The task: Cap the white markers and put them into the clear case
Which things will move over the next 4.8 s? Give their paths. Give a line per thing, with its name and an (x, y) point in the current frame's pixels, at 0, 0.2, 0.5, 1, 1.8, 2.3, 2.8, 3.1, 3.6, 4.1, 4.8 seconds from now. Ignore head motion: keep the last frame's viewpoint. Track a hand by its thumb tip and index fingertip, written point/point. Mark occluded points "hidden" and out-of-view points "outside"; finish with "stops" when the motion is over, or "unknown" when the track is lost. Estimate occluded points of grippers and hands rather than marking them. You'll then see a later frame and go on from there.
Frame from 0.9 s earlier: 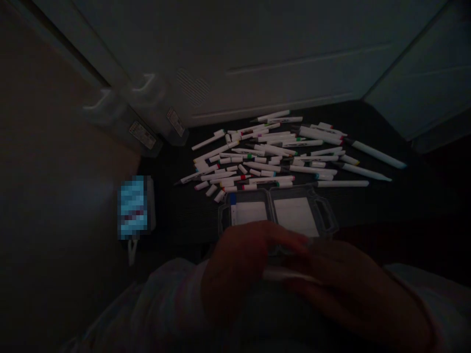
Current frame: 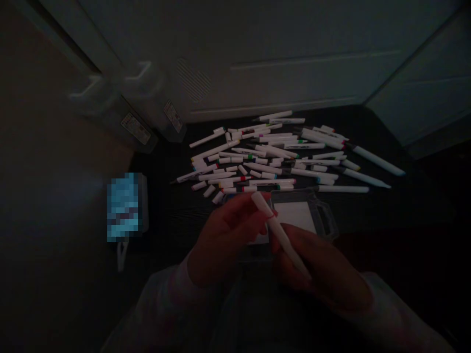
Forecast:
white marker with pink band: (282, 236) (268, 237) (255, 226) (264, 211) (266, 218) (264, 222) (261, 218) (262, 219) (262, 219) (268, 221) (266, 220)
left hand: (265, 214)/(270, 201) (262, 205)/(265, 201) (260, 202)/(252, 199) (250, 236)/(254, 227) (253, 258)/(254, 249) (213, 227)/(210, 221) (217, 224)/(215, 219) (233, 231)/(232, 232) (235, 227)/(231, 230) (239, 226)/(230, 230) (229, 218)/(227, 222)
right hand: (285, 229)/(270, 253) (268, 233)/(259, 242) (251, 236)/(249, 218) (266, 216)/(257, 204) (266, 213)/(265, 184) (265, 210)/(263, 199) (263, 209)/(261, 200) (263, 209)/(262, 200) (263, 208)/(262, 199) (268, 204)/(265, 198) (269, 203)/(264, 197)

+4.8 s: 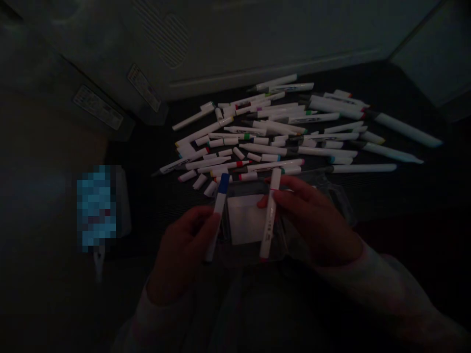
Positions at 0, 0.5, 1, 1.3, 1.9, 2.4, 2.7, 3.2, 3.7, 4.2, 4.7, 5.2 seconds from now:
white marker with pink band: (270, 214) (271, 232) (274, 231) (280, 218) (277, 222) (277, 230) (291, 247) (275, 229) (256, 247) (208, 241) (207, 223) (207, 218)
white marker with blue cap: (216, 218) (238, 227) (250, 228) (252, 223) (259, 225) (261, 232) (268, 245) (261, 227) (273, 272) (278, 242) (236, 219) (228, 224)
left hand: (223, 214)/(222, 218) (242, 227)/(244, 216) (257, 244)/(257, 219) (256, 240)/(259, 218) (263, 247)/(266, 224) (264, 248)/(273, 230) (260, 257)/(272, 231) (265, 252)/(257, 221) (274, 263)/(283, 268) (226, 235)/(227, 237) (210, 223)/(210, 211) (212, 221)/(213, 207)
right hand: (273, 193)/(266, 185) (271, 214)/(265, 194) (273, 221)/(267, 206) (268, 226)/(277, 211) (266, 230)/(271, 216) (261, 245)/(268, 228) (264, 258)/(268, 249) (257, 236)/(264, 241) (269, 239)/(255, 207) (280, 214)/(280, 175) (230, 202)/(227, 177) (226, 209)/(220, 186)

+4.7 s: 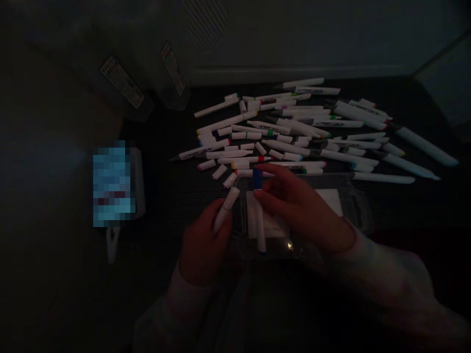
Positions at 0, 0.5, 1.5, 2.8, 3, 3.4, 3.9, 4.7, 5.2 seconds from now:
white marker with pink band: (224, 214) (224, 209) (225, 208) (261, 245) (247, 243) (233, 248) (236, 246) (203, 232) (306, 210)
white marker with blue cap: (260, 212) (247, 217) (248, 216) (269, 209) (267, 213) (251, 214) (247, 217) (251, 214) (251, 214)
left hand: (229, 214)/(226, 202) (231, 212)/(229, 199) (233, 211)/(229, 199) (268, 253)/(274, 242) (252, 247)/(257, 243) (242, 246)/(222, 224) (248, 241)/(229, 218) (207, 226)/(222, 219) (333, 213)/(324, 204)
right hand: (257, 194)/(252, 169) (248, 201)/(242, 178) (247, 223)/(240, 205) (271, 202)/(262, 187) (270, 194)/(265, 175) (251, 191)/(246, 178) (247, 195)/(240, 180) (273, 210)/(265, 194) (319, 260)/(308, 238)

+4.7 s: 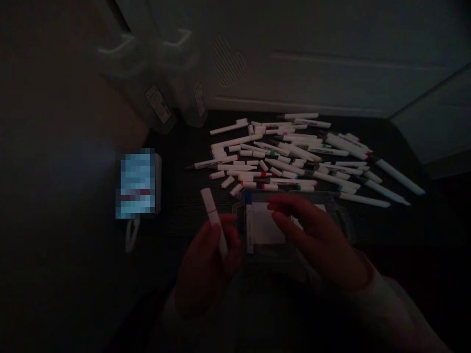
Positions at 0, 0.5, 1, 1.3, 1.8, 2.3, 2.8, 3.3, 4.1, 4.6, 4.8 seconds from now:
white marker with pink band: (217, 227) (293, 214) (302, 220) (295, 221) (297, 218) (314, 216) (302, 217) (299, 218) (299, 219) (296, 223) (297, 223)
left hand: (223, 221)/(231, 219) (314, 216)/(310, 212) (305, 195)/(303, 193) (297, 196)/(299, 202) (297, 197)/(296, 200) (240, 204)/(231, 196) (242, 204)/(236, 200) stops
right hand: (273, 215)/(267, 202) (306, 254)/(298, 236) (324, 255)/(300, 247) (312, 253)/(293, 250) (307, 245)/(296, 240) (319, 231)/(315, 212) (307, 231)/(305, 214) (299, 235)/(298, 217) (314, 230)/(304, 214) (304, 233)/(297, 222) (303, 231)/(296, 222)

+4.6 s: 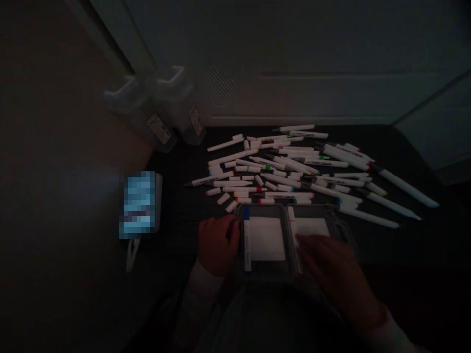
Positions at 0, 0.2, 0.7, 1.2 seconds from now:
left hand: (237, 222)/(236, 219) (236, 223)/(236, 219) (230, 224)/(231, 218) (224, 214)/(224, 212)
right hand: (302, 253)/(295, 240) (301, 251)/(294, 240) (358, 242)/(350, 236) (368, 225)/(361, 223)

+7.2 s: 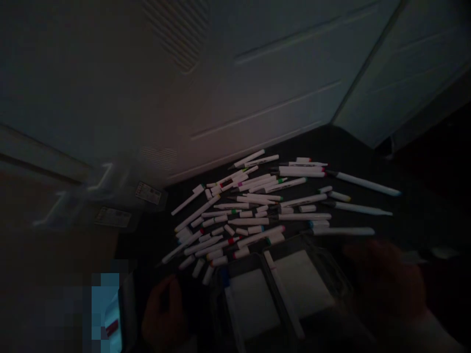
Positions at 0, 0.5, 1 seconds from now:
left hand: (172, 282)/(172, 279) (165, 285)/(166, 281) (163, 277)/(165, 269)

